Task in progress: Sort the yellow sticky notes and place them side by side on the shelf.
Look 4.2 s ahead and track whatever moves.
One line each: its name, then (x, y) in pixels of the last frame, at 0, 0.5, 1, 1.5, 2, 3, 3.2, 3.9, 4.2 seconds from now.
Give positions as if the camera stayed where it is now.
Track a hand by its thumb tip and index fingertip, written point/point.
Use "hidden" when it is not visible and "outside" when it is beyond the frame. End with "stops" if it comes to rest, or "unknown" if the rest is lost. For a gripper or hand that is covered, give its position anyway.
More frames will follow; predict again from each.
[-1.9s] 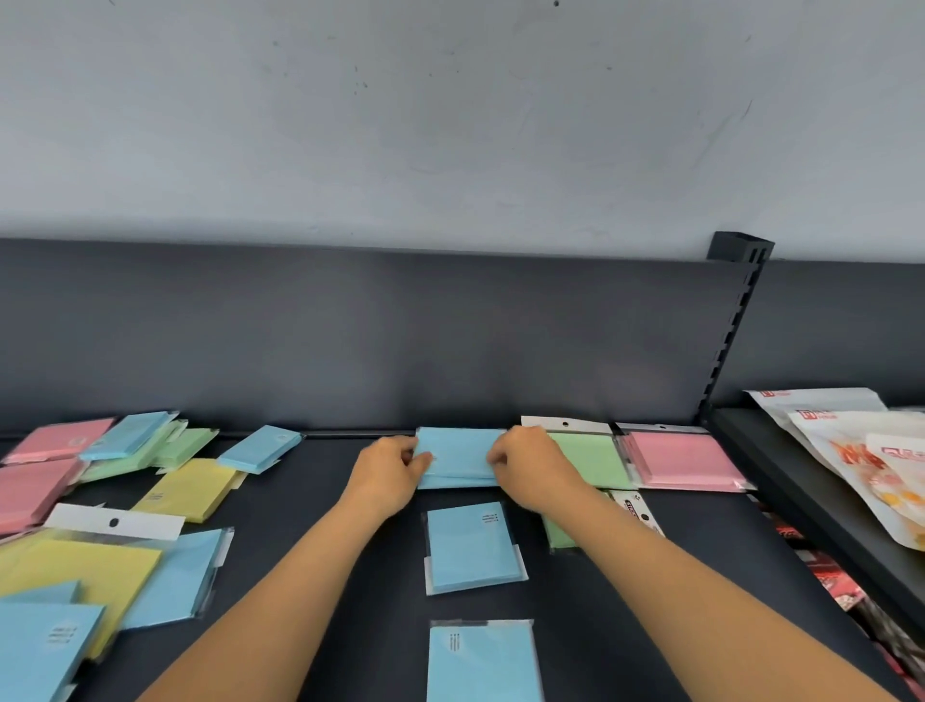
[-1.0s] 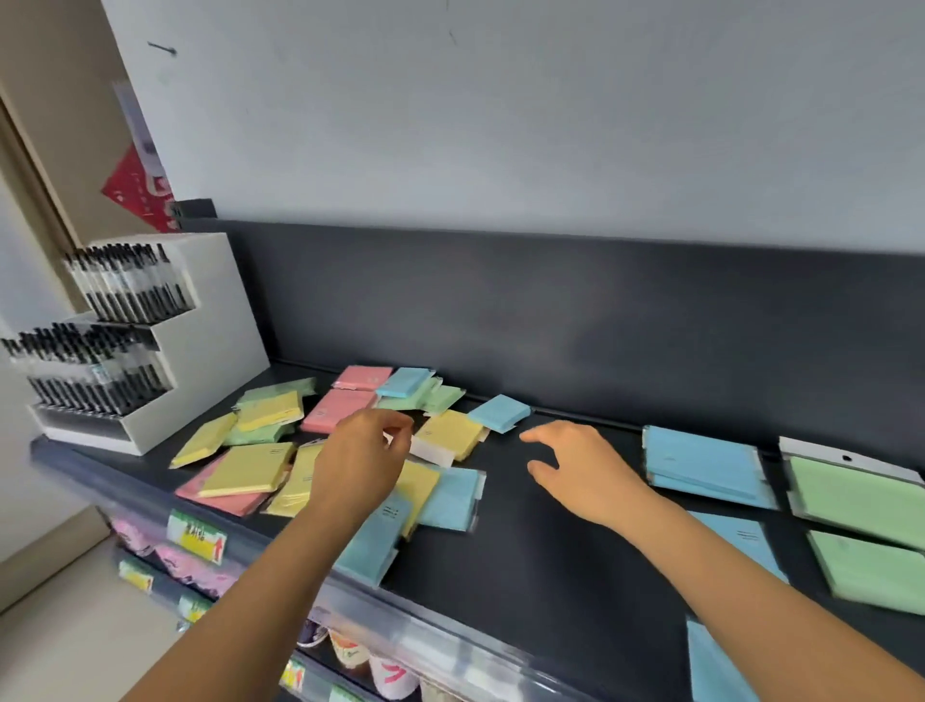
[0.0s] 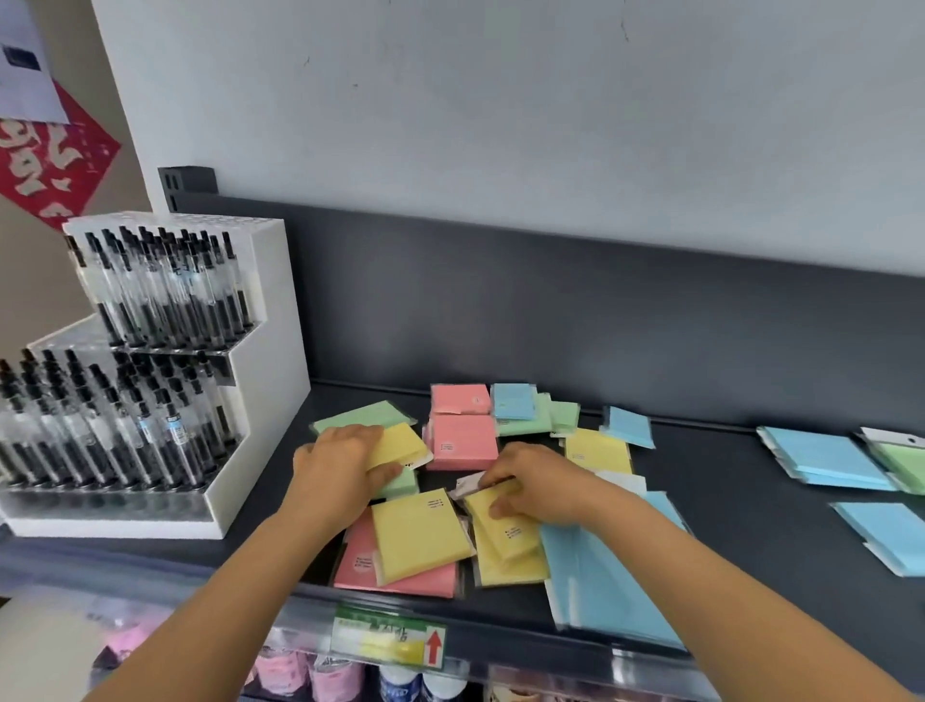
small yellow sticky note pack: (396, 446) (407, 434) (443, 391) (691, 422) outside (885, 419) (823, 423) (690, 366) (713, 388)
rectangular yellow sticky note pack: (504, 521) (496, 517) (586, 356) (834, 413) outside outside outside (729, 451) (727, 453)
left hand: (399, 456)/(382, 421) (412, 445)/(395, 401) (447, 413)/(412, 364) (673, 442)/(641, 402) outside (873, 436)/(831, 397) (815, 437)/(783, 398) (690, 383)/(657, 353) (715, 404)/(689, 369)
right hand: (482, 506)/(472, 473) (519, 552)/(473, 472) (554, 379)/(588, 307) (771, 423)/(796, 352) outside outside outside (720, 478)/(678, 411) (720, 482)/(687, 418)

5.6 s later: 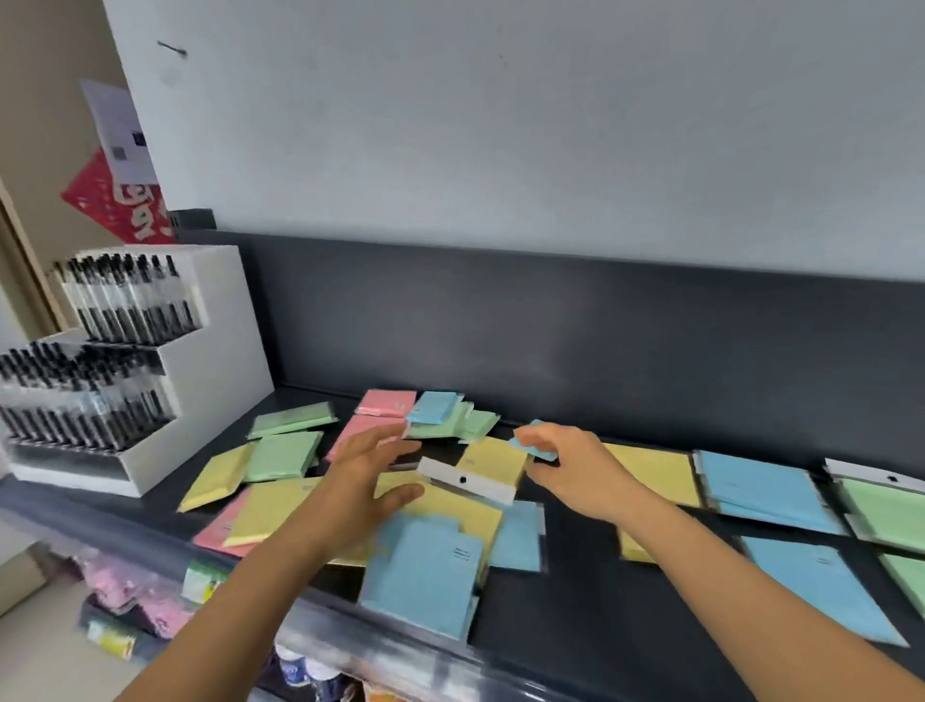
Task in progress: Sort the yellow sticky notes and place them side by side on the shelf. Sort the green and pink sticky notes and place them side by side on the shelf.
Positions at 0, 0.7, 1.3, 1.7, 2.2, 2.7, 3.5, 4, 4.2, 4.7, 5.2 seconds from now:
square green sticky note pack: (283, 454) (282, 452) (314, 420) (426, 378) (794, 525) outside outside stops
square pink sticky note pack: (361, 433) (364, 436) (373, 398) (507, 397) (908, 522) outside outside outside hidden hidden hidden
left hand: (418, 491)/(419, 442) (265, 466)/(301, 418) (303, 426)/(306, 400) (416, 373)/(425, 366) (814, 544)/(766, 526) outside outside outside outside (574, 538)/(584, 532) (305, 459)/(321, 446)
right hand: (529, 463)/(511, 427) (353, 453)/(379, 421) (371, 399)/(382, 398) (513, 407)/(526, 418) outside outside outside outside outside (630, 490)/(602, 458) (378, 459)/(372, 427)

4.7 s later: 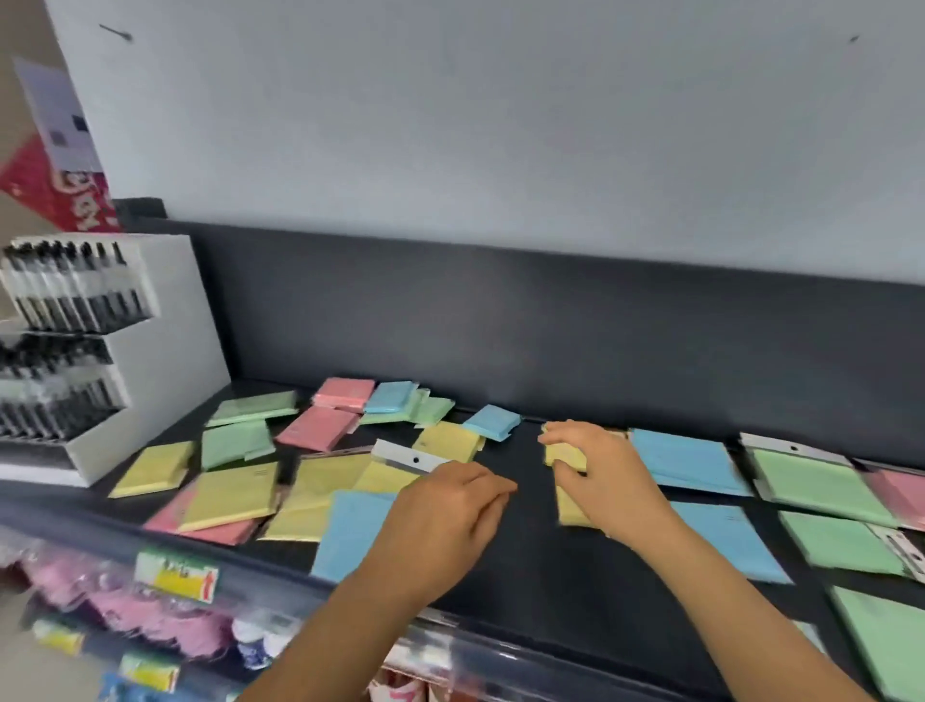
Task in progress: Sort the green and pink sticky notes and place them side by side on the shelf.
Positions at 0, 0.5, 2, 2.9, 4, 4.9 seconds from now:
square green sticky note pack: (237, 443) (237, 443) (243, 438) (245, 436) (570, 494) (806, 517)
square pink sticky note pack: (318, 427) (318, 427) (294, 417) (304, 411) (651, 503) (864, 516)
left hand: (502, 499)/(514, 496) (255, 444)/(272, 432) (255, 456)/(231, 432) (218, 434)/(231, 427) (540, 506)/(582, 442) (750, 515)/(810, 456)
right hand: (557, 459)/(534, 432) (328, 442)/(323, 412) (290, 418)/(302, 415) (301, 405)/(314, 407) (665, 533)/(641, 475) (909, 545)/(876, 488)

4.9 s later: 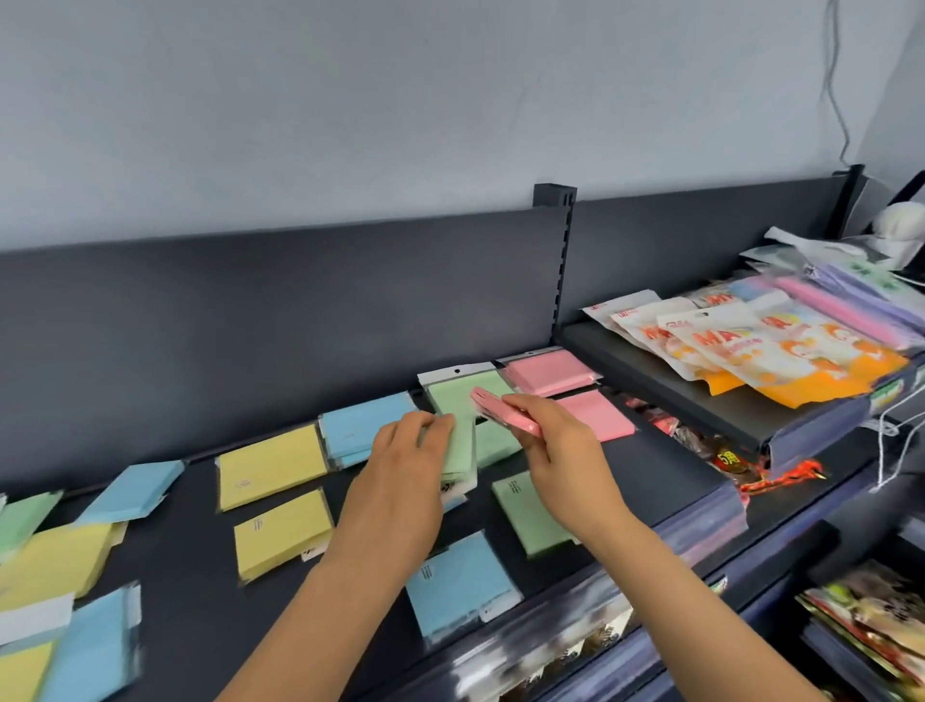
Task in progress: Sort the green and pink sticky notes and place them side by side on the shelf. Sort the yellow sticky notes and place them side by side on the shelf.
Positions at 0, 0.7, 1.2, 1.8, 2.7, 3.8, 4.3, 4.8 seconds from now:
square green sticky note pack: (457, 449) (505, 426) (557, 443) (555, 460) (548, 496) stops
square pink sticky note pack: (506, 412) (556, 395) (568, 418) (591, 411) stops
left hand: (423, 466)/(449, 391) (478, 449)/(490, 387) (528, 465)/(530, 393) (527, 441)/(508, 414) (346, 557)/(332, 532) outside outside outside
right hand: (525, 430)/(498, 395) (597, 405)/(556, 373) (616, 424)/(562, 382) (553, 426)/(547, 419) (408, 497)/(378, 471) outside outside outside

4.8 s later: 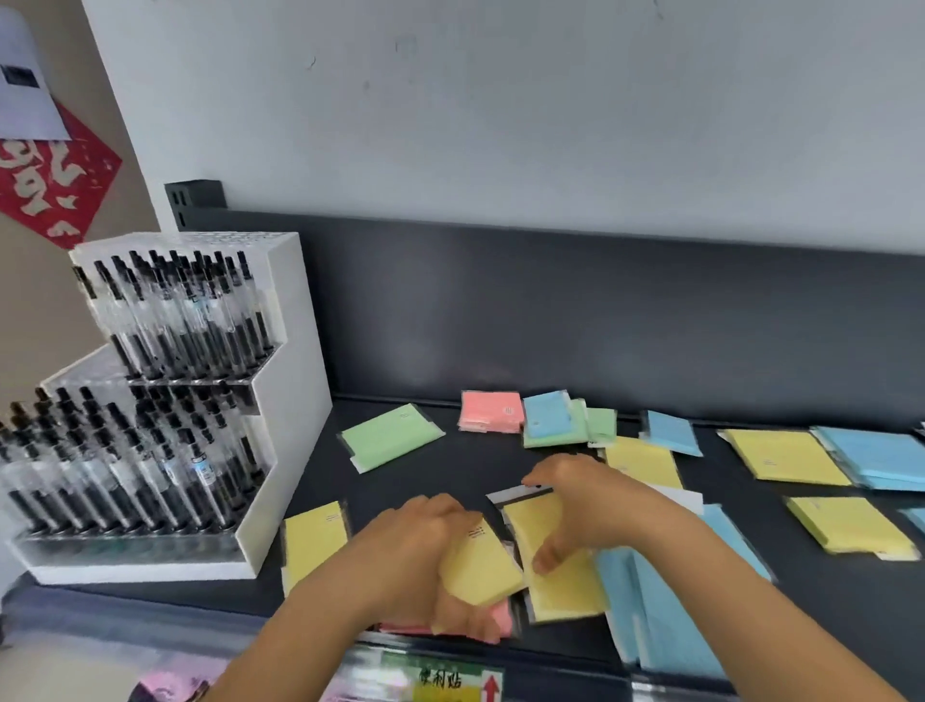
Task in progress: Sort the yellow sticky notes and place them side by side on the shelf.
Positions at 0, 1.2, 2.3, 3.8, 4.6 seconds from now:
square yellow sticky note pack: (478, 566) (489, 450) (901, 558) (836, 469) outside
large yellow sticky note pack with hang tab: (541, 527) (572, 417) outside hidden (782, 454)
left hand: (502, 636)/(488, 510) (446, 471)/(484, 432) (864, 584)/(895, 522) (867, 512)/(851, 409) outside/(912, 564)
right hand: (533, 567)/(518, 471) (603, 428)/(601, 451) outside (854, 444)/(827, 426) outside/(921, 562)

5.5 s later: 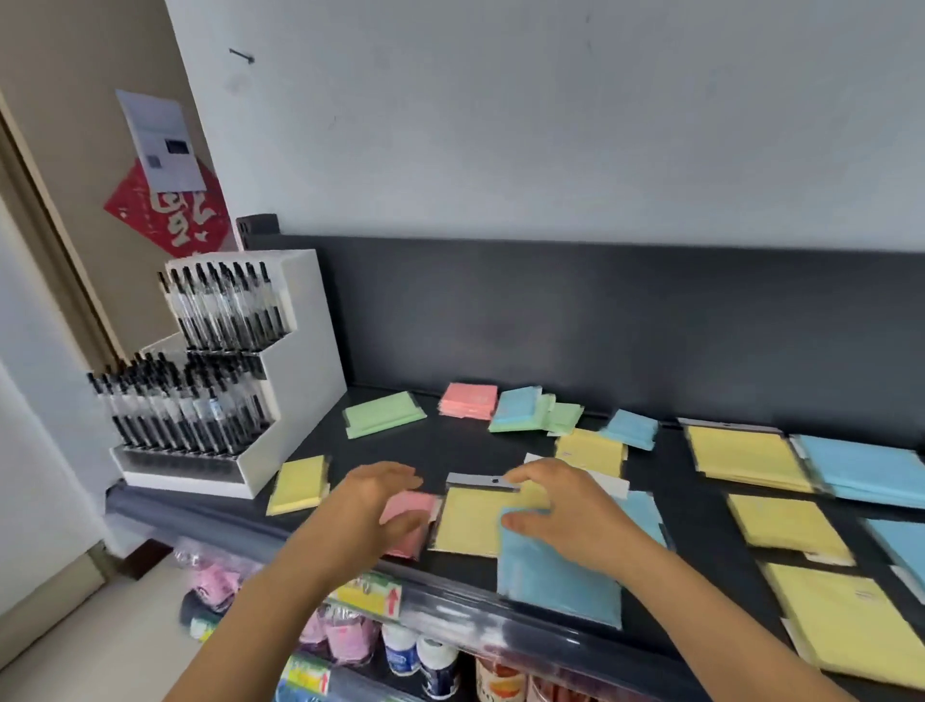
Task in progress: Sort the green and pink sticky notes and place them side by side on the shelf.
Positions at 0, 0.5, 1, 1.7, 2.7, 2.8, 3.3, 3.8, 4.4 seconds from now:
rectangular green sticky note pack: (383, 414) (383, 414) (391, 412) (450, 361) outside outside outside outside outside
small pink sticky note pack: (468, 400) (468, 400) (455, 398) (510, 378) outside outside outside outside outside
left hand: (429, 511)/(427, 471) (372, 452)/(370, 408) (379, 424)/(368, 416) (423, 381)/(425, 376) outside outside outside outside outside
right hand: (499, 510)/(498, 469) (447, 446)/(459, 411) (478, 408)/(476, 386) (537, 383)/(530, 384) outside outside outside outside outside

